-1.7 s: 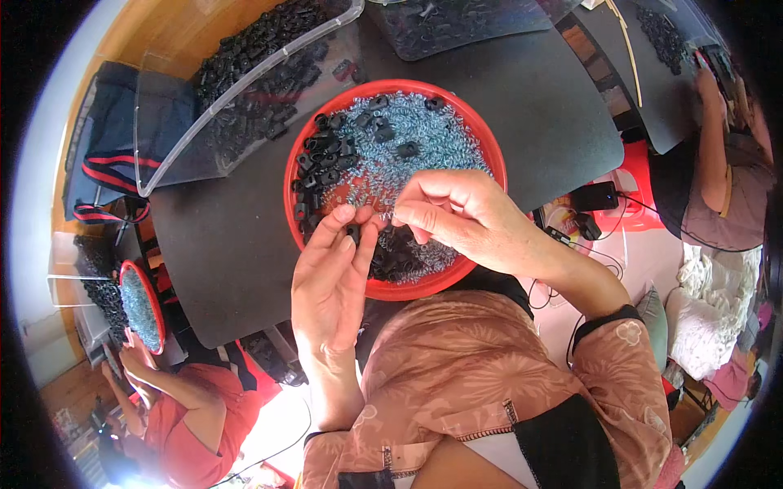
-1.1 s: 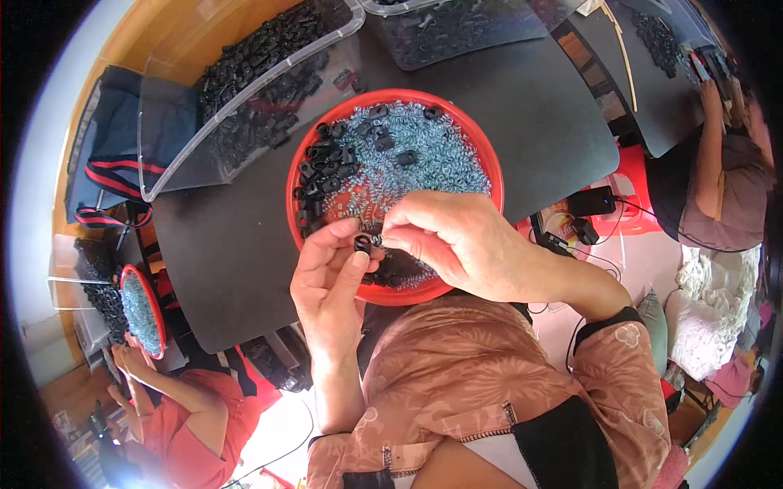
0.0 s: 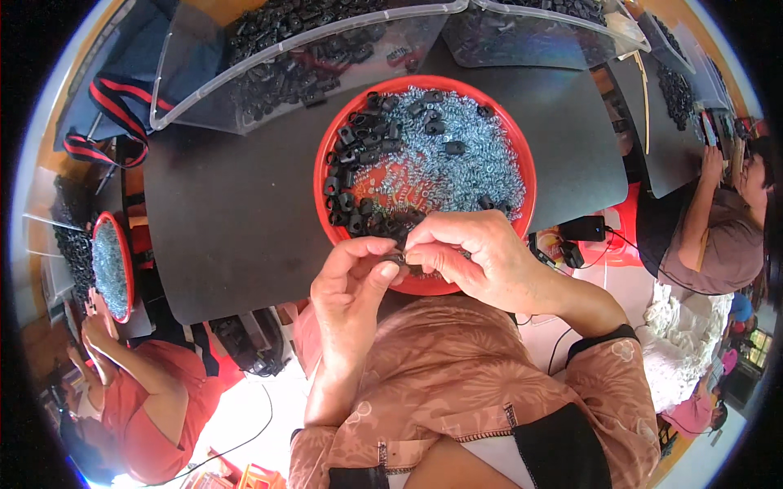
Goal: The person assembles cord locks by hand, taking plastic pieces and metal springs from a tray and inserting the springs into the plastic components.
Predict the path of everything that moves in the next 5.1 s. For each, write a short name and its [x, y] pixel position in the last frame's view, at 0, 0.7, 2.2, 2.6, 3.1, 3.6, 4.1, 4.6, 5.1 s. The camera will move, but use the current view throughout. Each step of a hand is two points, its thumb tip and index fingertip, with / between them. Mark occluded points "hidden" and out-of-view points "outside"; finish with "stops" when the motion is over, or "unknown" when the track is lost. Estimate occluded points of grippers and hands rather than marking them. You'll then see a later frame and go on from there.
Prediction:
black plastic cord lock housing: [396, 258] [401, 287] [393, 274] [390, 269] [398, 273] [400, 272] [413, 276] [425, 295] hidden
small metal spring: [403, 257] [406, 286] [398, 274] hidden hidden hidden hidden hidden hidden
left hand: [388, 264]/[382, 245] [397, 291]/[392, 280] [390, 277]/[388, 267] [385, 274]/[380, 265] [395, 279]/[387, 269] [396, 280]/[388, 270] [408, 284]/[400, 278] [419, 303]/[410, 290] [349, 150]/[345, 141]
right hand: [416, 258]/[416, 252] [381, 241]/[377, 220] [364, 184]/[373, 181] [419, 267]/[414, 256] [427, 280]/[425, 265] [425, 279]/[420, 267] [426, 287]/[430, 279] [439, 308]/[443, 300] [474, 224]/[481, 219]

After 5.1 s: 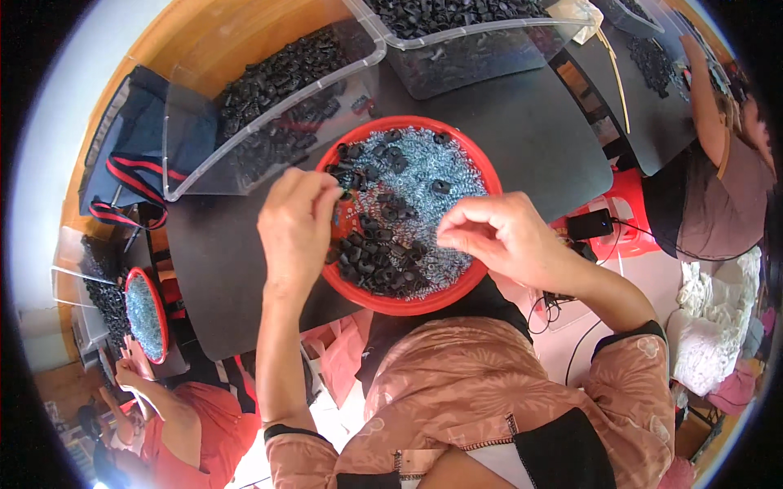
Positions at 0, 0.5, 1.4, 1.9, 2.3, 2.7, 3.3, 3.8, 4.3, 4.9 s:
black plastic cord lock housing: hidden [306, 205] [366, 289] [391, 314] [384, 316] [385, 314] [379, 313] [378, 311] stops
small metal spring: hidden hidden [368, 285] [396, 314] [388, 315] [389, 313] [383, 312] [381, 311] hidden hidden
left hand: [332, 193]/[327, 187] [310, 202]/[314, 199] [366, 299]/[356, 288] [392, 319]/[379, 312] [386, 325]/[374, 314] [388, 325]/[376, 311] [381, 320]/[371, 309] [377, 317]/[367, 305] [372, 308]/[362, 298] [378, 311]/[367, 300]
right hand: [444, 242]/[453, 236] [362, 205]/[361, 201] [380, 283]/[358, 260] [376, 280]/[373, 266] [368, 234]/[361, 217] [388, 195]/[383, 187] [370, 234]/[371, 230] [356, 235]/[363, 228] [395, 299]/[383, 293] [400, 303]/[404, 296]

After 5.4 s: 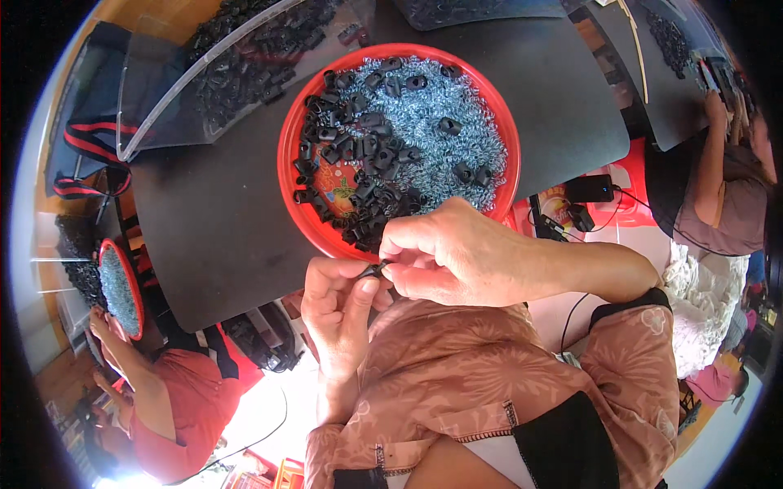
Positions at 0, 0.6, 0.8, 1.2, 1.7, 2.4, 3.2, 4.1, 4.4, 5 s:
black plastic cord lock housing: [371, 271] [372, 271] [367, 273] [365, 269] [384, 275] [401, 295] hidden hidden hidden hidden
left hand: [367, 279]/[355, 268] [368, 279]/[356, 271] [364, 279]/[354, 271] [363, 276]/[352, 268] [380, 281]/[369, 279] [401, 304]/[388, 289] [343, 178]/[339, 168] [338, 206]/[328, 188] [351, 195]/[342, 182] [363, 202]/[359, 188]
right hand: [395, 282]/[407, 269] [393, 271]/[400, 273] [388, 268]/[394, 280] [390, 269]/[388, 268] [401, 274]/[412, 271] [412, 309]/[424, 299] [413, 193]/[416, 189] [379, 187]/[378, 173] [382, 197]/[375, 179] [397, 200]/[402, 182]

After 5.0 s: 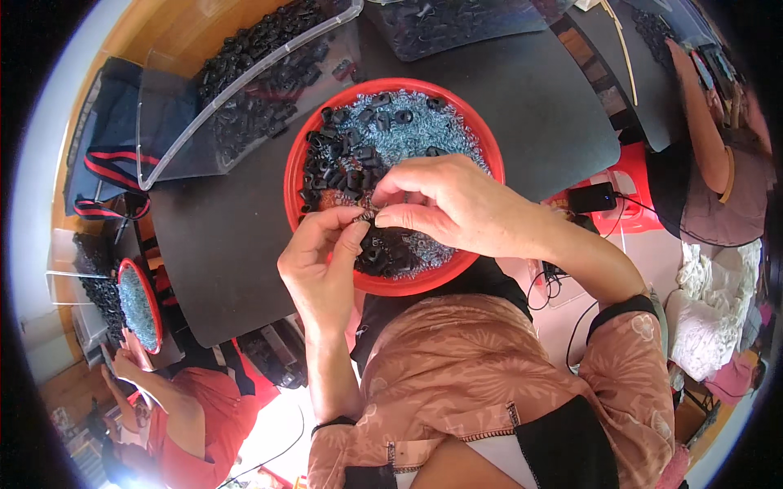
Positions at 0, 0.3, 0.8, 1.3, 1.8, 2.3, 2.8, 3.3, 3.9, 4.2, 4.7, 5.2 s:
black plastic cord lock housing: hidden hidden hidden hidden [351, 193] [354, 221] [348, 234] [349, 259] [353, 297] [337, 284] [332, 277] [335, 275]
small metal spring: [369, 215] [377, 241] [389, 225] [394, 214] [400, 203] [361, 214] [365, 227] [366, 247] [349, 273] [342, 285] [337, 277] hidden
left hand: [361, 226]/[357, 213] [365, 250]/[365, 239] [346, 235]/[346, 236] [343, 196]/[346, 182] [353, 204]/[347, 190] [368, 226]/[364, 216] [339, 237]/[346, 215] [346, 268]/[342, 249] [352, 300]/[353, 288] [328, 290]/[333, 276] [326, 283]/[329, 272] [329, 281]/[327, 269]
right hand: [388, 223]/[393, 206] [390, 246]/[388, 232] [404, 238]/[410, 225] [423, 219]/[423, 205] [413, 212]/[414, 196] [376, 223]/[381, 210] [386, 238]/[394, 227] [392, 252]/[385, 240] [368, 299]/[375, 284] [330, 199]/[336, 193] [332, 198]/[332, 187] [353, 273]/[354, 261]

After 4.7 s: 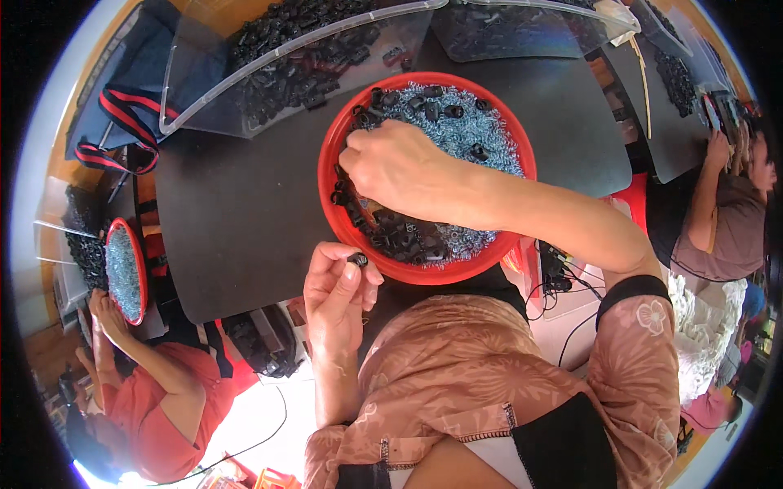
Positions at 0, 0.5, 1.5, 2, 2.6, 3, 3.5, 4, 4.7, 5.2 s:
black plastic cord lock housing: [357, 259] [362, 257] [406, 289] hidden hidden hidden hidden hidden hidden hidden
black plastic cord lock housing: hidden hidden hidden hidden [396, 164] [375, 179] hidden hidden hidden [385, 199]
small metal spring: hidden hidden hidden hidden hidden hidden [421, 175] [430, 174] [453, 151] [448, 164]
left hand: [351, 265]/[352, 254] [356, 262]/[353, 250] [402, 296]/[387, 286] [185, 35]/[160, 26] [407, 170]/[401, 151] [379, 187]/[376, 169] [416, 183]/[416, 171] [419, 185]/[418, 172] [414, 181]/[418, 175] [409, 196]/[395, 159]
right hand: [363, 180]/[364, 169] [386, 256]/[385, 244] [418, 300]/[424, 297] [460, 202]/[462, 213] [475, 171]/[476, 169] [454, 155]/[453, 149] [443, 179]/[439, 171] [441, 170]/[453, 164] [462, 157]/[464, 149] [458, 166]/[459, 161]

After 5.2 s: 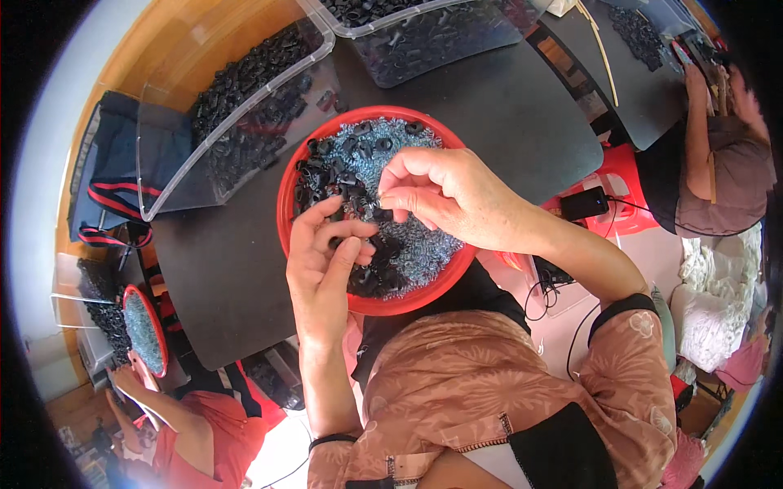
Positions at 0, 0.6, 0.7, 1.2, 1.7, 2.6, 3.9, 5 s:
black plastic cord lock housing: [335, 243] [338, 261] [336, 264] [356, 294] [352, 302] [345, 316] [329, 296] [373, 310]
small metal spring: [378, 202] [355, 236] [354, 243] [357, 291] [353, 300] [346, 315] [329, 294] hidden
black plastic cord lock plunger: hidden hidden hidden hidden hidden hidden [331, 279] [376, 305]
left hand: [355, 237]/[338, 204] [332, 262]/[323, 229] [331, 265]/[320, 235] [353, 300]/[345, 287] [355, 340]/[357, 327] [345, 325]/[338, 307] [325, 300]/[319, 284] [370, 318]/[358, 313]
right hand: [387, 201]/[390, 195] [368, 232]/[371, 226] [365, 239]/[366, 230] [368, 290]/[374, 280] [365, 331]/[370, 315] [333, 246]/[335, 237] [340, 282]/[332, 273] [384, 313]/[388, 313]

